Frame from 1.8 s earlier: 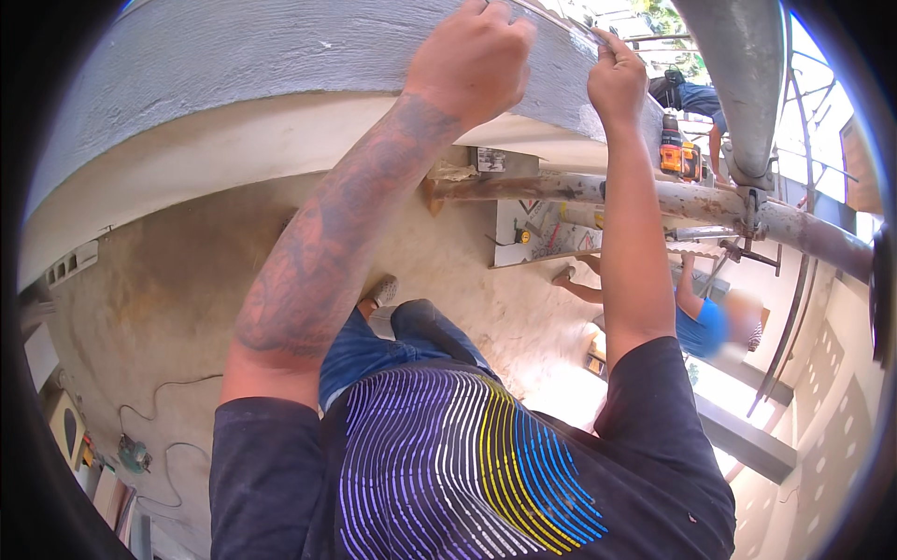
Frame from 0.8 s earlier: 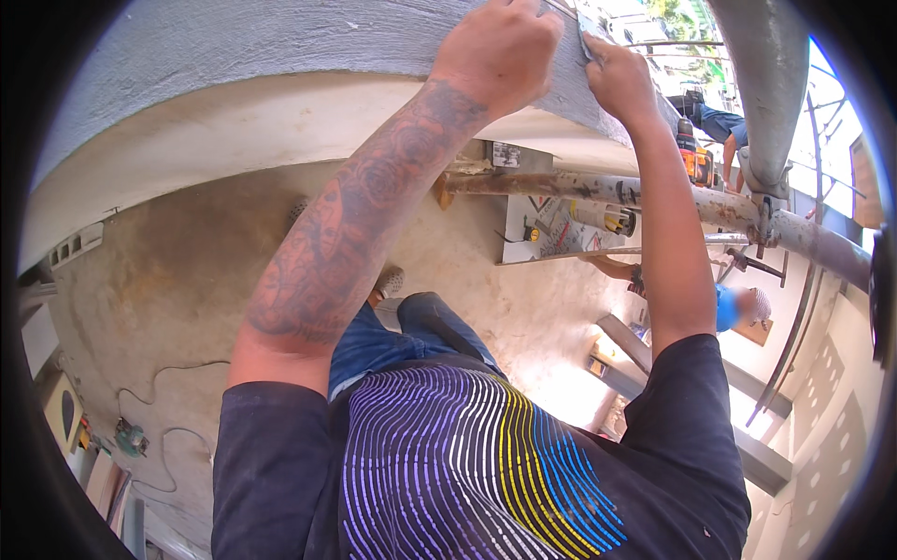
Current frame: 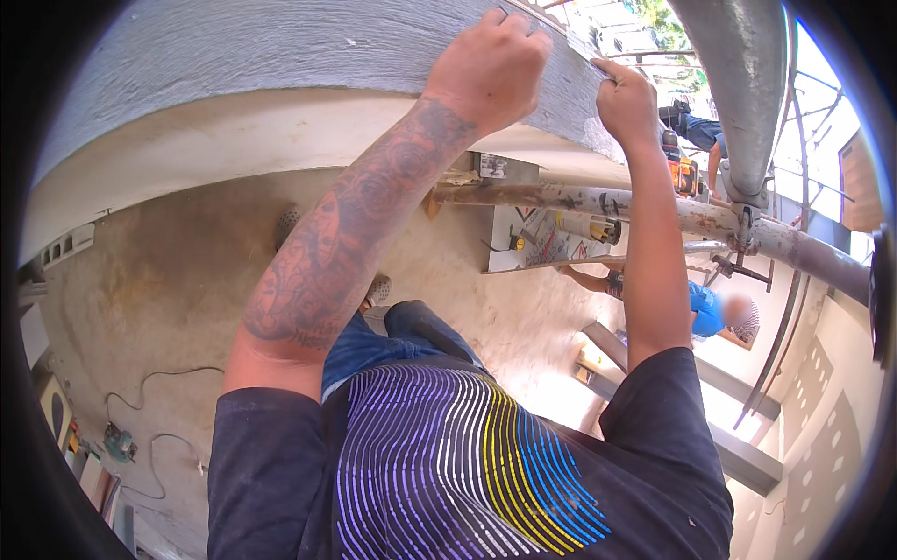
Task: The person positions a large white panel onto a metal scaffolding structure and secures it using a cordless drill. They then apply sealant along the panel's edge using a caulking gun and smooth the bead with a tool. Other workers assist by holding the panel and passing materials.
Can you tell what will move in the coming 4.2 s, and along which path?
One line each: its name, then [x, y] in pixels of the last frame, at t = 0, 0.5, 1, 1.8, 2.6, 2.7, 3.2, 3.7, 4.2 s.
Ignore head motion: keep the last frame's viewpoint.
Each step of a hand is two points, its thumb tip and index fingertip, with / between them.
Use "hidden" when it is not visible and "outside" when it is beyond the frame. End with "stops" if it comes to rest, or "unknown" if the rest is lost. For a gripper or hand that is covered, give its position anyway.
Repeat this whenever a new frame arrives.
small metal putty knife: [590, 60] [606, 69] [607, 50] [631, 70] [580, 64] [581, 64] [574, 49] [567, 36] [586, 45]
left hand: [524, 65]/[527, 57] [524, 66]/[527, 56] [527, 66]/[532, 62] [529, 66]/[535, 54] [522, 72]/[526, 59] [521, 69]/[525, 56] [513, 75]/[513, 70] [523, 72]/[524, 65] [524, 69]/[527, 60]
right hand: [612, 79]/[592, 56] [628, 88]/[610, 70] [620, 69]/[604, 49] [640, 87]/[639, 74] [599, 92]/[586, 71] [605, 92]/[592, 72] [621, 77]/[618, 62] [581, 46]/[582, 40] [596, 57]/[599, 50]

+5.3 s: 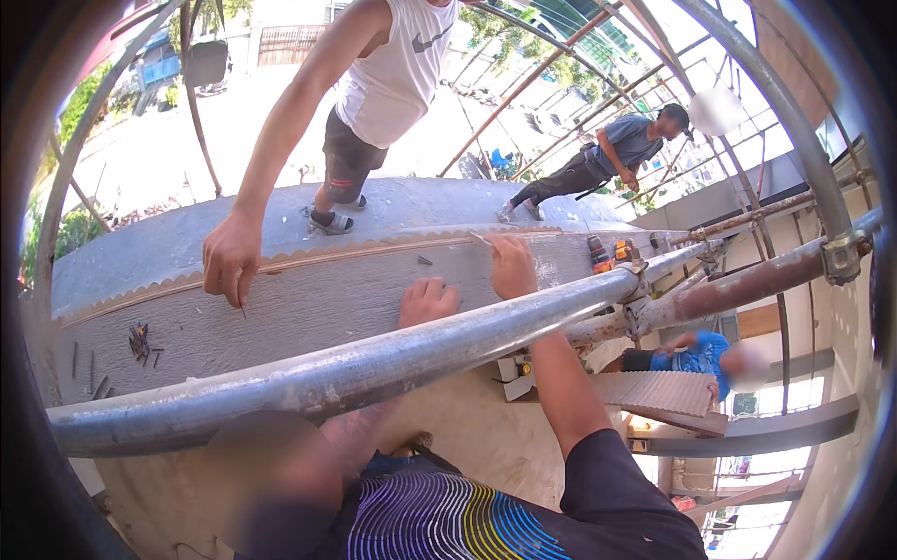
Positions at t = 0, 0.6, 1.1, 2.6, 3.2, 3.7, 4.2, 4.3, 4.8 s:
small metal putty knife: [482, 239] [502, 245] [492, 268] [505, 484] [504, 508] [485, 555] [468, 539] [468, 541] [492, 515]
left hand: [455, 313]/[448, 300] [452, 314]/[450, 297] [447, 313]/[447, 299] [439, 313]/[438, 296] [438, 307]/[438, 293] [339, 489]/[323, 486] [368, 457]/[356, 442] [403, 452]/[394, 435] [438, 267]/[437, 244]
right hand: [495, 253]/[489, 241] [505, 257]/[501, 245] [510, 274]/[508, 263] [508, 489]/[509, 489] [508, 516]/[509, 514] [489, 559]/[492, 557] [470, 544]/[474, 541] [471, 546]/[474, 544] [489, 539]/[493, 535]

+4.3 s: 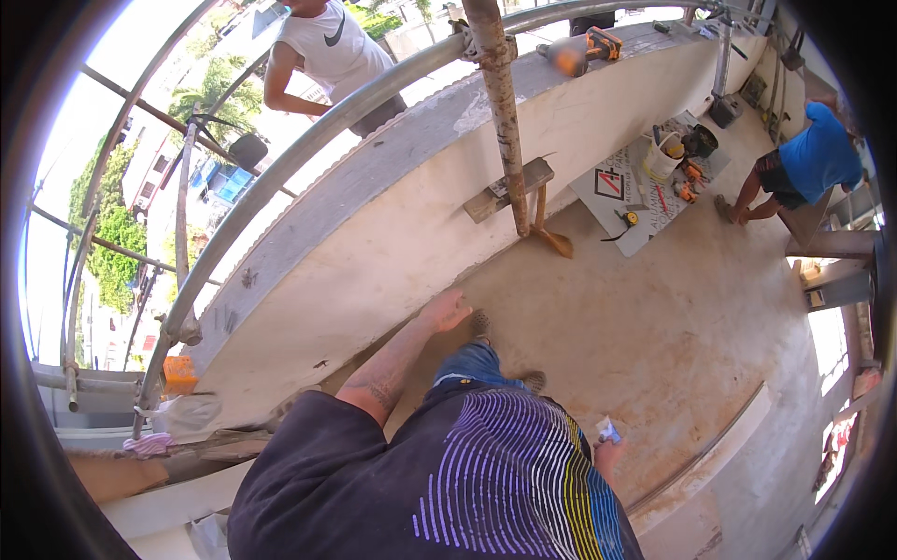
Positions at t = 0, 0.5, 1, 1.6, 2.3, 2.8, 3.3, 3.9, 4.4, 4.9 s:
small metal putty knife: [607, 431] [613, 383] [616, 318] [613, 329] [595, 347] [599, 374] [574, 431] [592, 419] [633, 412] [670, 403]
left hand: [468, 309]/[462, 299] [388, 139]/[382, 127] [415, 123]/[416, 121] [402, 124]/[401, 114] [434, 185]/[440, 173] [438, 201]/[445, 190] [472, 303]/[486, 295] [676, 184]/[685, 130] [731, 118]/[730, 72] [559, 265]/[548, 262]
right hand: [609, 437]/[616, 435] [617, 420]/[624, 417] [627, 333]/[633, 331] [623, 340]/[628, 337] [603, 360]/[609, 357] [608, 381]/[611, 377] [576, 441]/[585, 437] [592, 422]/[598, 423] [601, 421]/[607, 422] [667, 411]/[669, 412]

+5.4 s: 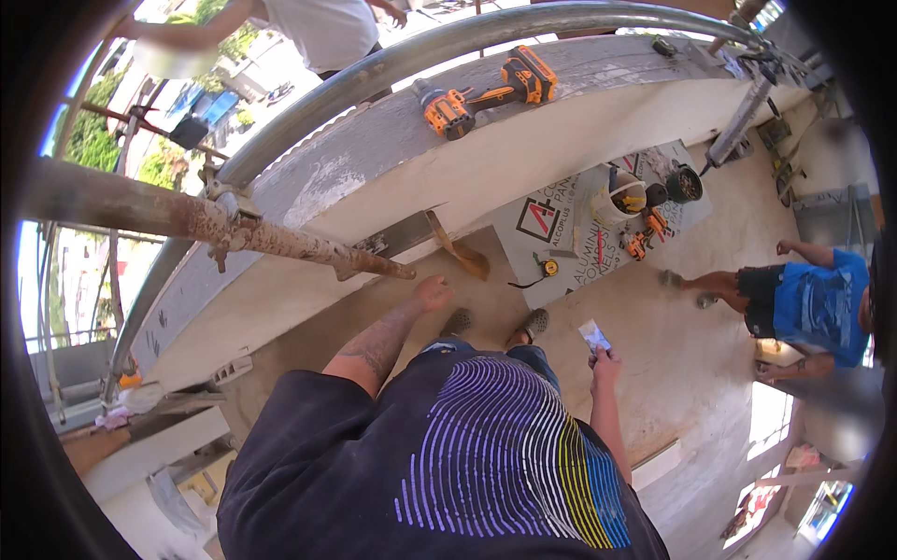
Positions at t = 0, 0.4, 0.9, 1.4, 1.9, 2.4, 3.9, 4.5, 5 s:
small metal putty knife: [596, 337] [513, 243] [437, 216] [416, 218] [416, 218] hidden hidden hidden hidden
silver caulking gun: [739, 123] [739, 123] [739, 123] [744, 123] [744, 126] [769, 112] outside outside outside
left hand: [453, 297]/[445, 287] [431, 369]/[422, 365] [419, 388]/[414, 385] [463, 297]/[452, 295] [495, 311]/[477, 309] [498, 317]/[483, 317] [361, 11]/[336, 8] [358, 19]/[333, 15] [341, 29]/[320, 27]
right hand: [598, 344]/[597, 343] [521, 244]/[521, 240] [455, 205]/[460, 196] [748, 101]/[765, 108] [734, 115]/[736, 108] [750, 103]/[754, 102] [725, 9]/outside outside outside

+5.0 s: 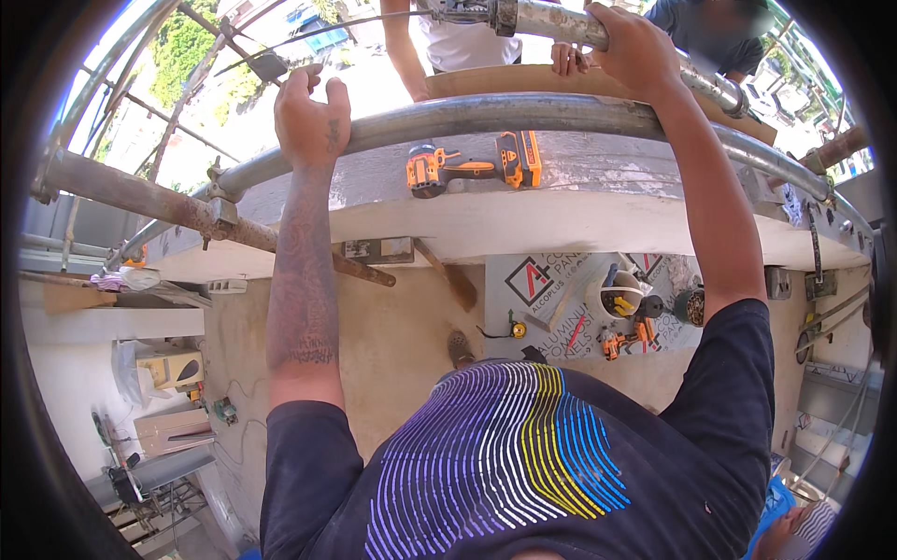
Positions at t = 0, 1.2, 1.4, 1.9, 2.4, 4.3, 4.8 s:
silver caulking gun: [603, 34] [700, 90] [715, 101] [559, 16] [617, 37] hidden hidden
orange and black cordless drill: [474, 167] [478, 154] [470, 149] [459, 151] [458, 151] [469, 155] [469, 154]
left hand: [335, 79]/[324, 70] [483, 173]/[460, 154] [481, 166]/[452, 155] [463, 168]/[442, 153] [464, 165]/[444, 151] [482, 171]/[456, 160] [482, 172]/[458, 158]
right hand: [605, 43]/[596, 13] [608, 45]/[602, 18] [601, 42]/[596, 16] [572, 44]/[556, 15] [571, 43]/[558, 24] unknown

